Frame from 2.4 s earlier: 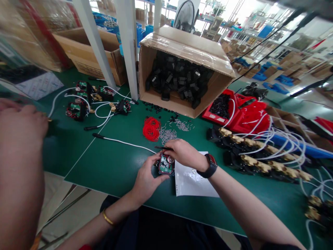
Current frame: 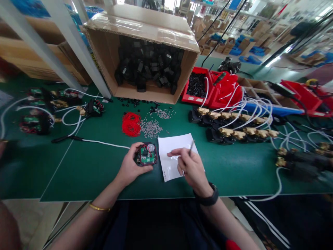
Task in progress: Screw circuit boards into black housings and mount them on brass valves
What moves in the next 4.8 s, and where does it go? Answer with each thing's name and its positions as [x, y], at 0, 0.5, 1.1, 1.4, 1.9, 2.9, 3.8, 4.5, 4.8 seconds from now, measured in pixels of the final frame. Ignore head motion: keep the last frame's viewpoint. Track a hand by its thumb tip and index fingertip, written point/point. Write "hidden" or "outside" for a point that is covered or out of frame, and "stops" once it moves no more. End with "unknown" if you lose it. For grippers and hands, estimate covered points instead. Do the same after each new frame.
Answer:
black housing with circuit board, brass valve and white cable: [146, 155] [153, 187] [151, 188] [152, 188] [145, 168] [147, 155] stops
black tweezers: [190, 149] [185, 172] [183, 172] [183, 173] [184, 173] [171, 151] [171, 151] [171, 148] [170, 147]
left hand: [151, 165]/[144, 145] [154, 202]/[165, 172] [152, 203]/[163, 172] [153, 202]/[163, 172] [147, 183]/[146, 156] [152, 165]/[142, 145] [152, 164]/[142, 145] [152, 163]/[138, 144] [152, 163]/[139, 144]
right hand: [181, 148]/[173, 153] [172, 170]/[175, 172] [172, 170]/[172, 174] [172, 170]/[172, 174] [174, 172]/[176, 173] [162, 150]/[164, 152] [162, 149]/[164, 152] [162, 147]/[163, 150] [161, 147]/[162, 149]

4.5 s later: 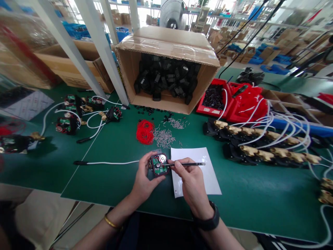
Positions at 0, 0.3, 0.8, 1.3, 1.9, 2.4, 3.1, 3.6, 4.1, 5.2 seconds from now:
black housing with circuit board, brass valve and white cable: [159, 165] [160, 164] [160, 164] [160, 164] [159, 163] [158, 163] [157, 163] [173, 172] [173, 172] [167, 168]
black tweezers: [186, 164] [185, 162] [184, 162] [184, 161] [196, 134] [174, 108] [199, 175] [195, 168] [190, 160] hidden
black plastic housing cover: hidden hidden hidden hidden hidden [167, 112] [190, 182] [187, 172] [186, 171] hidden
left hand: [164, 176]/[152, 154] [164, 176]/[152, 154] [163, 176]/[152, 154] [163, 176]/[153, 155] [158, 173]/[158, 161] outside [162, 172]/[151, 154] [177, 182]/[175, 158] [180, 186]/[173, 158] [175, 179]/[166, 157]
right hand: [176, 162]/[177, 164] [175, 161]/[176, 163] [174, 160]/[175, 162] [174, 159]/[175, 161] [179, 129]/[172, 128] [162, 106]/[162, 105] [187, 186]/[189, 171] [189, 168]/[181, 159] [190, 168]/[180, 160] unknown

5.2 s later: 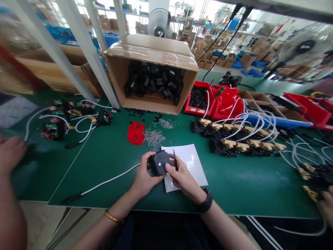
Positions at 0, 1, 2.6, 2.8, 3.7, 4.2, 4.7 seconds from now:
black housing with circuit board, brass valve and white cable: [158, 165] [150, 170] [156, 176] [158, 167] stops
black tweezers: hidden hidden [158, 147] [181, 140] hidden hidden [185, 139]
black plastic housing cover: hidden [149, 175] [156, 180] [156, 174] stops
left hand: [165, 174]/[155, 154] [151, 177]/[144, 163] unknown

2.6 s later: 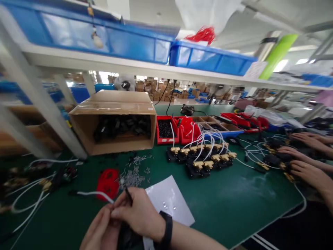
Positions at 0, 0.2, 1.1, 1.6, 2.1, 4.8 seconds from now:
black housing with circuit board, brass valve and white cable: [130, 237] [135, 222] stops
black tweezers: [128, 195] [152, 178] hidden hidden [161, 174] hidden
black plastic housing cover: [130, 243] [133, 234] [133, 234] [133, 234] [133, 234] hidden
right hand: [111, 213]/[116, 208] [140, 189]/[138, 191] unknown

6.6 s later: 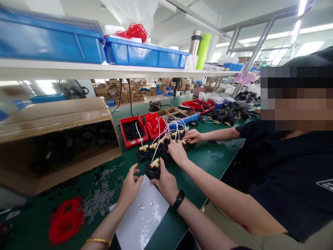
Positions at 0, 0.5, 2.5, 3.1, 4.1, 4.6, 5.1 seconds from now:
black tweezers: hidden hidden [147, 119] hidden [130, 186] [121, 195] [138, 171]
bundle of red rubber rings with white tie: hidden hidden [136, 138] [112, 201] [105, 209] [95, 213] [94, 220]
left hand: [141, 175]/[138, 165] [145, 193]/[146, 186] unknown
right hand: [152, 181]/[157, 162] [150, 182]/[149, 163] [140, 126]/[140, 126] [114, 190]/[117, 189] [106, 202]/[116, 193] [103, 201]/[101, 203] [116, 177]/[122, 178]

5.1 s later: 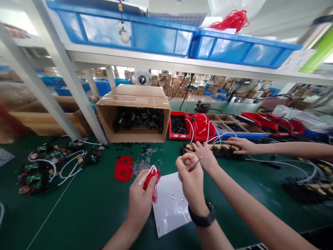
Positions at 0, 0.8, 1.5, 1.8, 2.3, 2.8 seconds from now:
black tweezers: [194, 165] [176, 172] [173, 176] [175, 174] [168, 176] [175, 168]
bundle of red rubber rings with white tie: [152, 182] [154, 180] [156, 180] [154, 183] [158, 180] [155, 179]
left hand: [156, 177]/[159, 175] [153, 180]/[158, 176] [154, 184]/[160, 179] [156, 178]/[159, 171] [158, 182]/[162, 173] [157, 178]/[159, 171]
right hand: [174, 160]/[176, 163] [161, 171]/[161, 172] [162, 176]/[160, 179] [161, 171]/[160, 172] [164, 174]/[162, 172] [163, 167]/[162, 169]

